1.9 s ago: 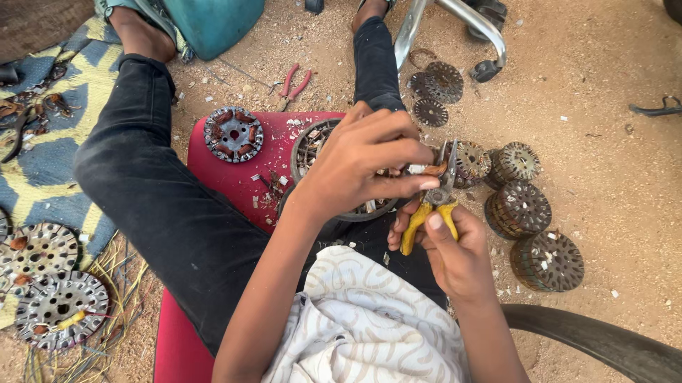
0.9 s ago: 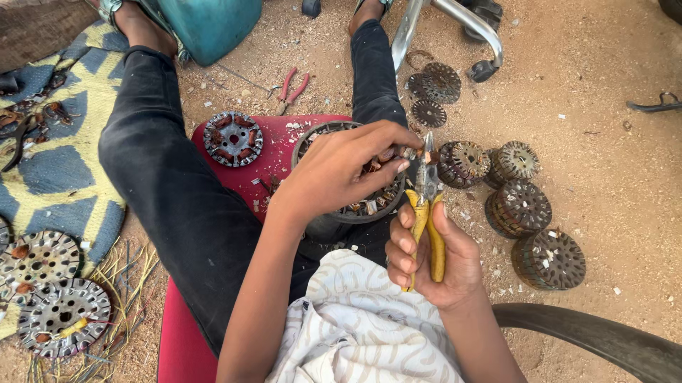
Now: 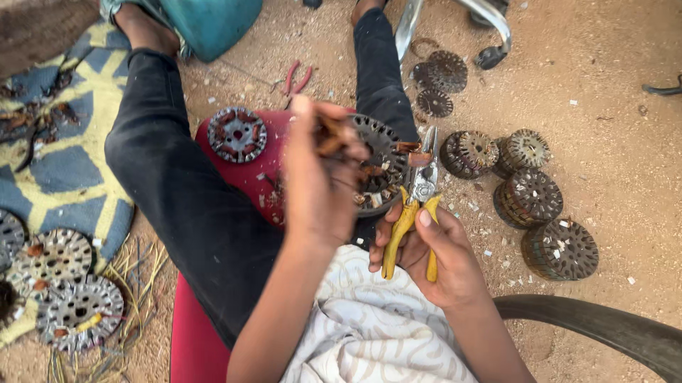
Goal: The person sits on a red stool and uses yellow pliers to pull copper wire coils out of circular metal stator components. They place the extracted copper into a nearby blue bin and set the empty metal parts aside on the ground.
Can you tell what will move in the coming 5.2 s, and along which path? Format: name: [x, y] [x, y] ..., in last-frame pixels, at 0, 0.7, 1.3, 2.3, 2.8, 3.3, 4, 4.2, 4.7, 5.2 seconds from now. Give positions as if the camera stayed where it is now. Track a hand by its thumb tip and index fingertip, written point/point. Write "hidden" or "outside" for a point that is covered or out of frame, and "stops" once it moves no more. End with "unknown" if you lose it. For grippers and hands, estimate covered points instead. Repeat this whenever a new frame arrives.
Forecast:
yellow-handled pliers: [418, 204] [375, 234] [427, 201] [426, 209] [425, 215] stops
bunch of copper wire scraps: [330, 136] [323, 144] [253, 157] hidden hidden hidden hidden hidden hidden hidden
thin slotted metal disc: hidden hidden hidden hidden hidden hidden hidden [371, 133] [369, 148] [406, 134]
left hand: [295, 103]/[332, 119] [358, 124]/[356, 131] [223, 146]/[236, 128] [422, 189]/[456, 195] [258, 122]/[295, 127] [289, 114]/[306, 112] [355, 152]/[350, 135] [351, 156]/[355, 140] [370, 174]/[351, 146] [402, 120]/[385, 115]
right hand: [424, 213]/[395, 218] [373, 255]/[362, 252] [425, 221]/[446, 201] [444, 209]/[421, 202] outside unknown

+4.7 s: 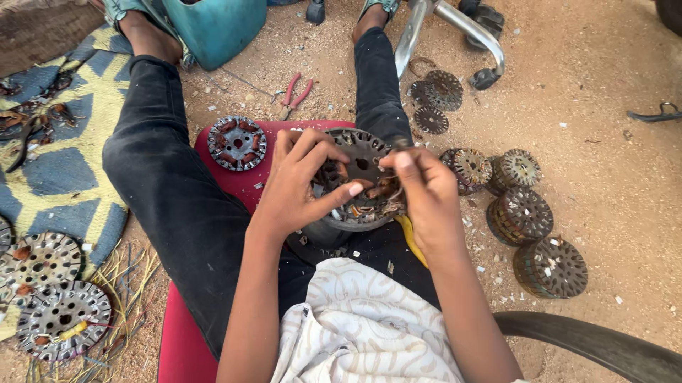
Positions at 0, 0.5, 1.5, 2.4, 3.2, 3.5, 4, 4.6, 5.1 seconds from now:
yellow-handled pliers: [411, 238] [411, 238] [411, 238] [438, 220] [408, 203] [402, 200] [397, 208] [405, 211] [411, 205]
dark slotted stator core: [360, 167] [369, 175] [372, 174] [367, 173] [364, 173] stops
thin slotted metal disc: [360, 162] [397, 147] hidden [525, 212] stops
copper wire coil: hidden hidden hidden [381, 175] [381, 175] [381, 175] [376, 176] [374, 179] [396, 172]
left hand: [361, 190]/[341, 159] [394, 133]/[376, 128] [403, 145]/[395, 137] [375, 126]/[365, 129] [371, 110]/[365, 138] [366, 108]/[359, 134] [371, 113]/[357, 135] [371, 116]/[363, 140] [370, 113]/[365, 132]
right hand: [399, 157]/[388, 166] [408, 158]/[393, 169] [480, 176]/[491, 163] [448, 225]/[458, 221] [413, 208]/[415, 201] [405, 209]/[409, 202] [409, 217]/[397, 215] [402, 232]/[413, 225] [403, 221]/[411, 211]

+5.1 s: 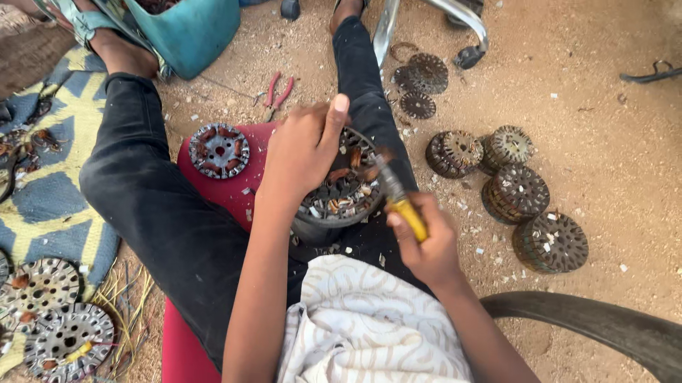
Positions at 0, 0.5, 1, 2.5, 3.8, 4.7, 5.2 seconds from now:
yellow-handled pliers: [399, 198] [376, 201] [376, 212] [419, 206] [404, 180] [403, 181] [401, 189]
dark slotted stator core: [343, 165] [341, 162] [338, 159] [326, 164] [325, 163] [322, 162] [301, 156]
copper wire coil: [356, 157] [356, 157] [356, 157] [356, 157] [356, 157] [393, 149] [384, 158]
copper wire coil: [339, 174] [339, 174] [339, 174] [401, 156] hidden hidden hidden
left hand: [343, 101]/[342, 122] [379, 118]/[373, 106] [347, 114]/[343, 112] [336, 121]/[332, 116] [315, 120]/[301, 122] [318, 118]/[306, 117] [372, 177]/[371, 155]
right hand: [393, 215]/[401, 203] [388, 218]/[394, 207] [381, 223]/[387, 199] [397, 223]/[403, 220] [405, 199]/[412, 173] [391, 189]/[392, 166] [390, 201]/[394, 196]

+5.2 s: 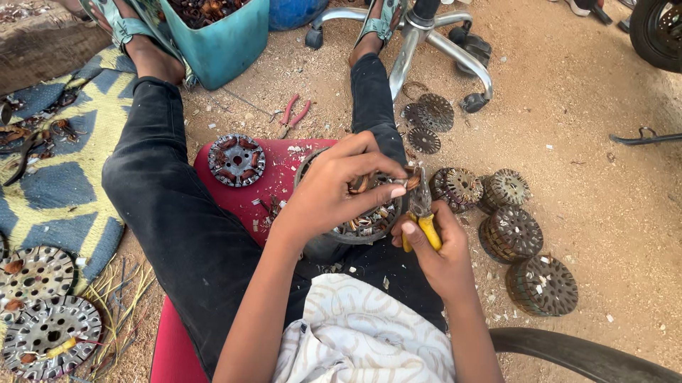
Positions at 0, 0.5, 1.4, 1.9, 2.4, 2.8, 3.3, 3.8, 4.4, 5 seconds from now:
yellow-handled pliers: [420, 212] [415, 218] [407, 233] [412, 237] [417, 239] [420, 230] [419, 233] [413, 240] [413, 235] [412, 204]
dark slotted stator core: [360, 191] [360, 191] [360, 191] [360, 191] [360, 191] [360, 191] [360, 191] [360, 191] [360, 191] [353, 178]
copper wire coil: [409, 181] [399, 189] [390, 203] [390, 205] [399, 208] [410, 197] [407, 200] [396, 201] [351, 170] [320, 149]
left hand: [399, 196]/[400, 176] [378, 180]/[376, 169] [378, 213]/[379, 202] [379, 215]/[381, 209] [384, 234]/[383, 223] [397, 214]/[397, 203] [397, 208]/[395, 205] [440, 217]/[424, 188] [337, 130]/[327, 140] [339, 150]/[324, 145]
right hand: [406, 223]/[408, 218] [399, 230]/[402, 225] [389, 247]/[392, 243] [387, 246]/[397, 243] [396, 249]/[401, 242] [402, 243]/[404, 240] [398, 243]/[403, 240] [395, 249]/[393, 230] [410, 244]/[393, 242] [408, 211]/[392, 191]

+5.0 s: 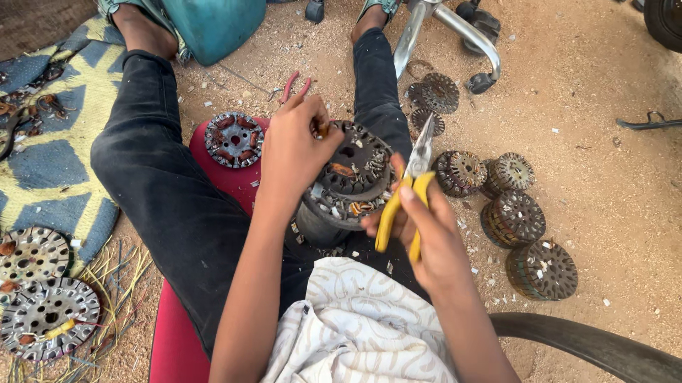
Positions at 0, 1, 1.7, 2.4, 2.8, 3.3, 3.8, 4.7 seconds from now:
yellow-handled pliers: [412, 186] [396, 224] [392, 210] [386, 227] [384, 222] [443, 215] [484, 173] [592, 243]
dark slotted stator core: [352, 159] [351, 162] [345, 163] [344, 176] [344, 173] [351, 173] [344, 173] [340, 174]
copper wire coil: [318, 129] [325, 130] [331, 122] [331, 123] [329, 123] [328, 122] [326, 122] [322, 122]
copper wire coil: [343, 170] [343, 170] [343, 170] [355, 196] [357, 193] [436, 172] [449, 130] hidden
left hand: [337, 130]/[321, 124] [338, 130]/[322, 125] [347, 128]/[334, 118] [343, 128]/[333, 119] [344, 130]/[331, 121] [347, 129]/[330, 122] [350, 113]/[323, 119] [342, 119]/[326, 119]
right hand: [408, 193]/[392, 172] [397, 241]/[408, 235] [406, 214]/[416, 218] [385, 240]/[401, 240] [372, 247]/[391, 232] [421, 227]/[412, 222] [439, 194]/[446, 174] [460, 213]/[466, 198]

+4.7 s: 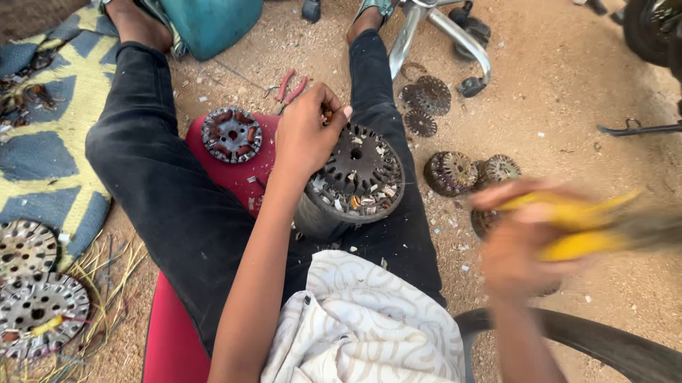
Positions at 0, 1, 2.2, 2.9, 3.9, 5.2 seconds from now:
yellow-handled pliers: [591, 226] [423, 196] [597, 201] [416, 196] [426, 207] [412, 217]
copper wire coil: hidden [412, 147] hidden [389, 145] [421, 136] [389, 178]
left hand: [347, 111]/[331, 111] [402, 164]/[400, 147] [337, 122]/[326, 123] [342, 121]/[332, 118] [400, 161]/[409, 140] [358, 117]/[337, 117]
right hand: [465, 201]/[471, 186] [410, 225]/[404, 216] [496, 210]/[540, 177] [424, 229]/[447, 207] [413, 260]/[393, 226] [416, 231]/[403, 198]

